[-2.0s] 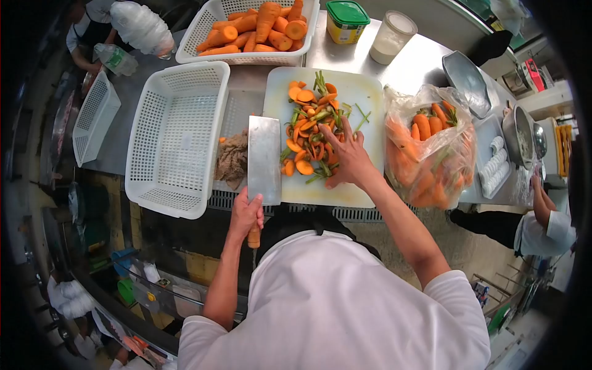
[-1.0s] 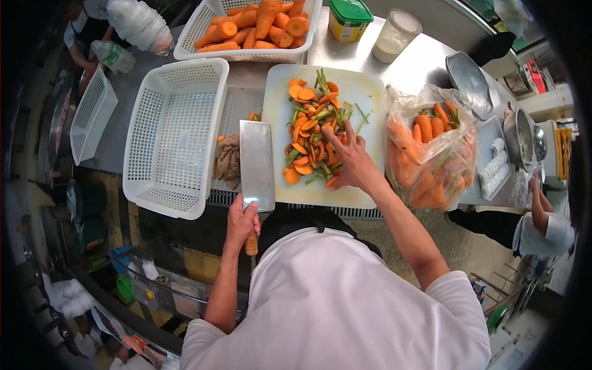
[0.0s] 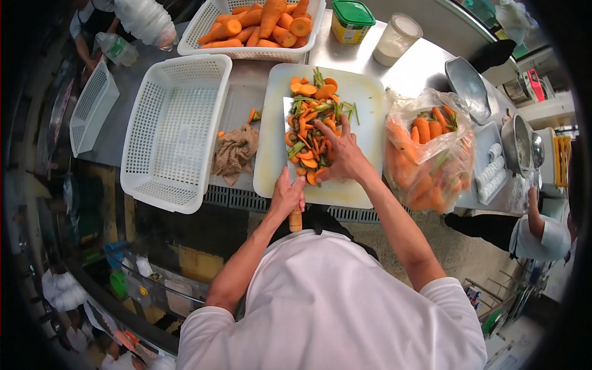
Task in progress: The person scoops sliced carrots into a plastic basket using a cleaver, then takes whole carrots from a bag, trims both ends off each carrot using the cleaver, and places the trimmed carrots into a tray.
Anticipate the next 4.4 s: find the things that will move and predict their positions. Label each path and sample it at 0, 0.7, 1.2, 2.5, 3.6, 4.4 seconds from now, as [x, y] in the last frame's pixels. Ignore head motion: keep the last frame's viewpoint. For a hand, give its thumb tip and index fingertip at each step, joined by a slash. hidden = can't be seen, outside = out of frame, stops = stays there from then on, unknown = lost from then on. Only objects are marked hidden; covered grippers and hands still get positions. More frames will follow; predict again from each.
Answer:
cleaver with wooden handle: [298, 151] [294, 147] [294, 145] [153, 153] [227, 114] [184, 162]
large pile of carrot slices and stems: [310, 139] [310, 139] [309, 135] [179, 136] [173, 137] [173, 137]
left hand: [304, 176]/[300, 173] [290, 175]/[289, 173] [293, 172]/[291, 166] [159, 179]/[159, 176] [226, 165]/[225, 160] [198, 210]/[201, 208]
right hand: [324, 179]/[318, 121] [325, 184]/[323, 125] [323, 177]/[317, 122] [201, 121]/[195, 85] [283, 117]/[275, 111] [244, 120]/[239, 115]

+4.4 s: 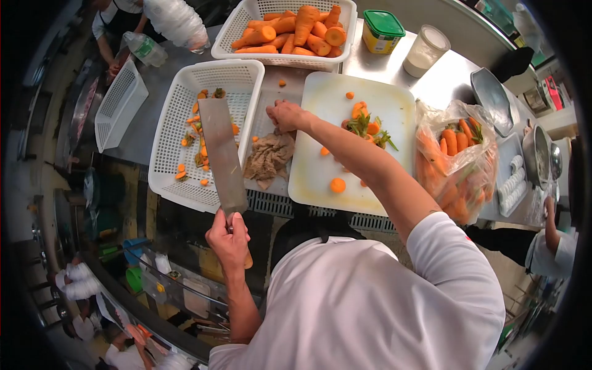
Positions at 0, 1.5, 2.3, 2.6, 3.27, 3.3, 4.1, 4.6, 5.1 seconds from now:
cleaver with wooden handle: [224, 165] [311, 156] [338, 150] [273, 153] [274, 135] [281, 133] [296, 161] [341, 147] [198, 183]
bunch of carrot tops and ends: [364, 128] [359, 145] [343, 133] [270, 129] [211, 132] [211, 132] [211, 132] [211, 132] hidden
handful of small carrot pieces: hidden hidden [374, 182] [374, 182] [374, 182] [374, 182] [371, 168] [341, 149] [226, 116]
left hand: [237, 212]/[239, 211] [300, 189]/[300, 182] [336, 183]/[335, 180] [279, 191]/[279, 185] [263, 176]/[263, 168] [272, 171]/[273, 164] [294, 191]/[295, 189] [334, 190]/[334, 190] [221, 221]/[220, 217]
right hand: [279, 126]/[275, 121] [371, 168]/[369, 130] [348, 171]/[351, 120] [286, 170]/[272, 111] [351, 113]/[354, 97] [353, 120]/[354, 102] [353, 182]/[379, 147] [335, 149]/[340, 129] [239, 95]/[234, 79]

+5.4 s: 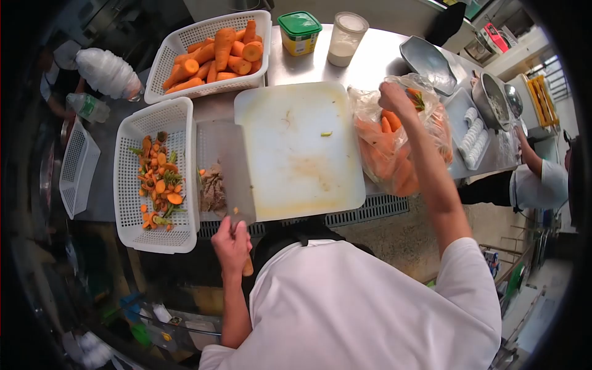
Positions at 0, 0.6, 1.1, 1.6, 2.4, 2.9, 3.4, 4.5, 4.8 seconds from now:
cleaver with wooden handle: [237, 180] [266, 165] [266, 162] [291, 160] [292, 130] [285, 163] [282, 168] [281, 150] [295, 152]
short thick carrot: [391, 118] [398, 90] [308, 163] [308, 165] [319, 166] [307, 98] [213, 69] stops
tapered carrot: hidden hidden hidden hidden [407, 115] [407, 115] hidden [318, 167] [317, 167]
left hand: [242, 222]/[244, 227] [259, 202]/[257, 195] [260, 196]/[255, 183] [275, 197]/[272, 188] [281, 169]/[274, 163] [279, 192]/[272, 182] [281, 198]/[272, 191] [270, 191]/[263, 181] [283, 191]/[277, 182]
right hand: [381, 95]/[380, 92] [396, 78]/[404, 69] [313, 173]/[313, 156] [323, 175]/[317, 163] [326, 179]/[329, 159] [306, 103]/[312, 99] [385, 117]/[385, 117] [340, 166]/[340, 170] [341, 167]/[340, 170]

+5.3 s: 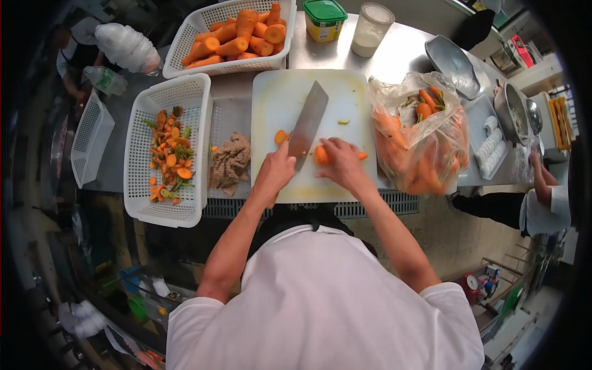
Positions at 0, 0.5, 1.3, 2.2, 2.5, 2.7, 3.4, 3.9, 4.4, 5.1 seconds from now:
cleaver with wooden handle: [305, 131] [285, 112] [299, 131] [298, 133] [297, 134] [295, 134] [309, 132] [293, 135] [314, 123] [303, 135]
tapered carrot: [337, 155] [327, 149] [265, 50] stops
medium carrot: hidden hidden hidden [412, 124] [431, 101] [397, 94] [323, 160] [318, 147] [329, 155] [271, 18]
left hand: [292, 159]/[287, 150] [276, 152]/[269, 146] [291, 163]/[283, 150] [289, 164]/[280, 150] [288, 162]/[279, 149] [286, 164]/[280, 154] [290, 177]/[287, 162] [283, 164]/[276, 156] [300, 158]/[294, 147] [296, 167]/[288, 152]
right hand: [325, 159]/[327, 139] [336, 163]/[344, 143] [321, 47]/[327, 34] [409, 136]/[403, 133] [446, 90]/[446, 84] [424, 95]/[422, 92] [340, 171]/[339, 157] [316, 160]/[322, 138] [334, 167]/[344, 151] [348, 56]/[355, 46]

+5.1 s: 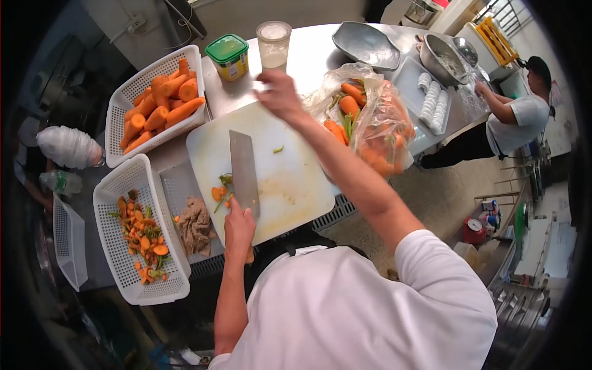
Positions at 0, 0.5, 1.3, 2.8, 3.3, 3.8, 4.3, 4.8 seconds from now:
cleaver with wooden handle: [244, 179] [244, 179] [251, 174] [251, 170] [250, 170] [250, 168] [238, 171] [246, 176]
long thick carrot: [349, 105] [334, 85] [279, 188] [229, 113] [179, 99] stops
long carrot: [353, 92] [353, 92] [353, 92] [353, 92] [353, 92] [354, 95] [290, 134] [272, 186]
left hand: [250, 211]/[238, 200] [247, 210]/[236, 200] [247, 225]/[241, 209] [251, 202]/[238, 186] [249, 203]/[239, 191] [251, 204]/[240, 192] [241, 204]/[233, 198] [244, 218]/[235, 206]
right hand: [253, 92]/[256, 78] [322, 91]/[331, 70] [282, 198]/[277, 185] [227, 114]/[234, 107] [324, 93]/[323, 91] [342, 98]/[342, 94] [300, 129]/[312, 125] [289, 191]/[283, 176]

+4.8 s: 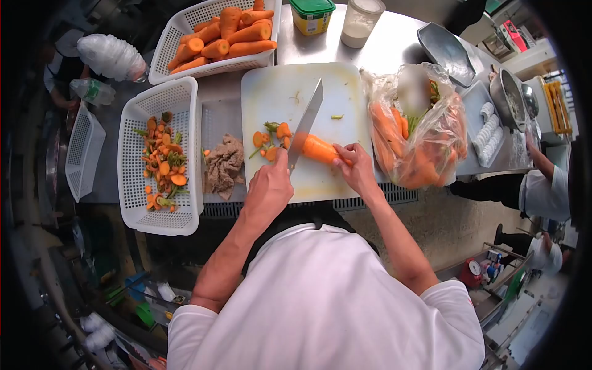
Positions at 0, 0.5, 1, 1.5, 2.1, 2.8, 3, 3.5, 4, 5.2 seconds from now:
cleaver with wooden handle: [303, 130] [310, 120] [303, 112] [309, 127] [308, 123] [305, 125] [299, 129] [307, 138] [303, 133] [308, 126]
long carrot: [322, 151] [320, 153] [330, 152] [323, 78] [260, 11] hidden hidden hidden hidden hidden
stubby carrot: hidden hidden hidden hidden hidden [407, 85] [351, 137] [320, 155] [335, 142] [237, 20]
left hand: [286, 172]/[280, 157] [296, 155]/[292, 142] [290, 154]/[283, 143] [297, 157]/[291, 143] [297, 157]/[290, 141] [295, 156]/[286, 139] [289, 160]/[283, 147] [287, 179]/[283, 167] [289, 163]/[282, 145] [296, 161]/[287, 145]
right hand: [337, 161]/[336, 145] [322, 160]/[323, 137] [337, 167]/[347, 148] [322, 85]/[332, 82] [390, 89]/[394, 88] [406, 83]/[404, 66] [340, 143]/[337, 122] [326, 167]/[328, 151] [328, 157]/[334, 133] [281, 35]/[285, 27]

